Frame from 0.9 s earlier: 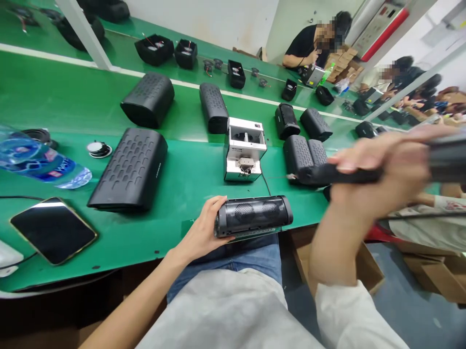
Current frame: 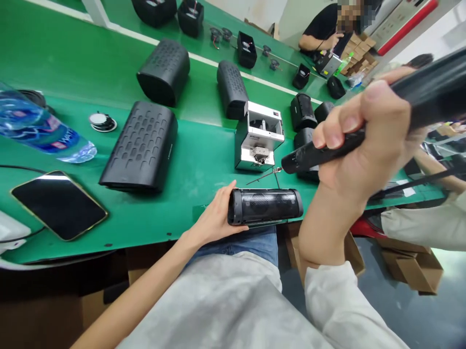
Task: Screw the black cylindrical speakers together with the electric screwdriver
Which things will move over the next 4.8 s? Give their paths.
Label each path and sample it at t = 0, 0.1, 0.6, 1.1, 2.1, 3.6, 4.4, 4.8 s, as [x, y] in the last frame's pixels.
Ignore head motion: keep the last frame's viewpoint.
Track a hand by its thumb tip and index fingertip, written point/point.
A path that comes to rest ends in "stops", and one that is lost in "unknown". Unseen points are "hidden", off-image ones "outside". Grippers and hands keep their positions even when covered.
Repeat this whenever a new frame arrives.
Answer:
black electric screwdriver: [386, 118] [382, 123] [296, 130] [300, 134] [340, 84] [339, 115] [318, 141] [372, 96]
right hand: [361, 78]/[379, 91] [366, 73]/[392, 88] [249, 130]/[261, 134] [246, 140]/[263, 144] [319, 59]/[314, 89] [296, 111]/[308, 115] [275, 148]/[290, 146] [350, 67]/[361, 87]

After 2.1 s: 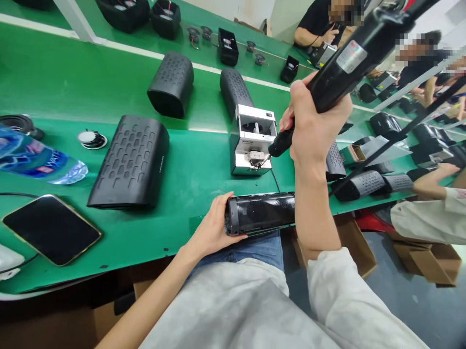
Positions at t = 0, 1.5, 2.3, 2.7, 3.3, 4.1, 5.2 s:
black electric screwdriver: [331, 82] [328, 125] [308, 154] [369, 96] [373, 103] [400, 136] [425, 144]
right hand: [304, 58]/[304, 90] [279, 121]/[293, 126] [262, 161]/[279, 158] [339, 65]/[354, 86] [331, 86]/[342, 99] [369, 116]/[385, 118] [402, 106]/[425, 108]

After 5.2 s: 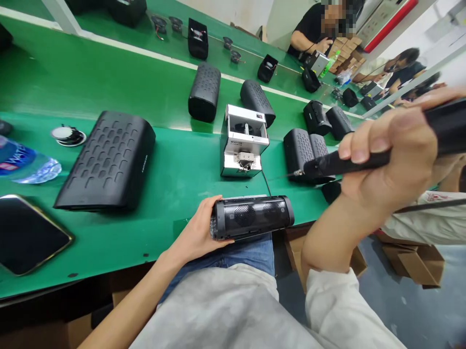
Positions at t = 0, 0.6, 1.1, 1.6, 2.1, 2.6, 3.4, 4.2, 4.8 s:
black electric screwdriver: [397, 143] [337, 79] [411, 134] [389, 149] [358, 161] [387, 158] [336, 90] [316, 84] [338, 116]
right hand: [375, 105]/[396, 108] [303, 46]/[293, 90] [379, 105]/[398, 111] [345, 137]/[361, 142] [333, 152]/[345, 159] [356, 141]/[371, 139] [308, 49]/[303, 92] [280, 63]/[287, 75] [335, 80]/[336, 89]

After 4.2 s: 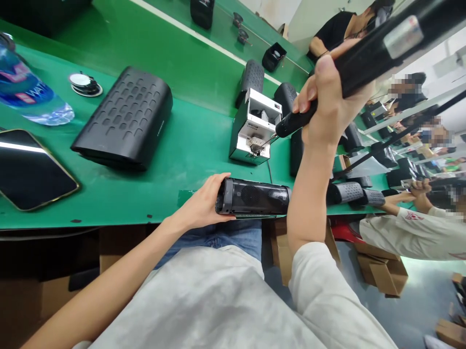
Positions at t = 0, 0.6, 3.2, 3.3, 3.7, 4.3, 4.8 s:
black electric screwdriver: [357, 68] [365, 104] hidden [358, 86] [352, 123] [338, 218] [332, 212]
right hand: [338, 38]/[328, 59] [370, 70]/[371, 77] unknown

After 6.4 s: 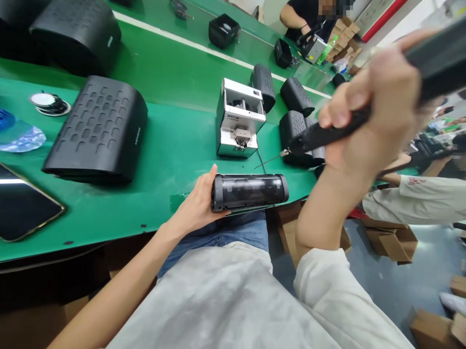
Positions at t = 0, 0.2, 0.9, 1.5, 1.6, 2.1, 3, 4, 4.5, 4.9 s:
black electric screwdriver: [386, 95] [409, 198] [388, 200] [437, 156] [461, 114] [332, 25] [349, 40] [441, 200] [407, 183] [392, 180]
right hand: [382, 31]/[399, 60] [439, 153]/outside [325, 191]/[341, 196] [403, 146]/[432, 130] [457, 65]/outside outside/[294, 39] outside/[306, 53] [464, 148]/[462, 145] [375, 164]/[395, 173] [352, 173]/[365, 176]

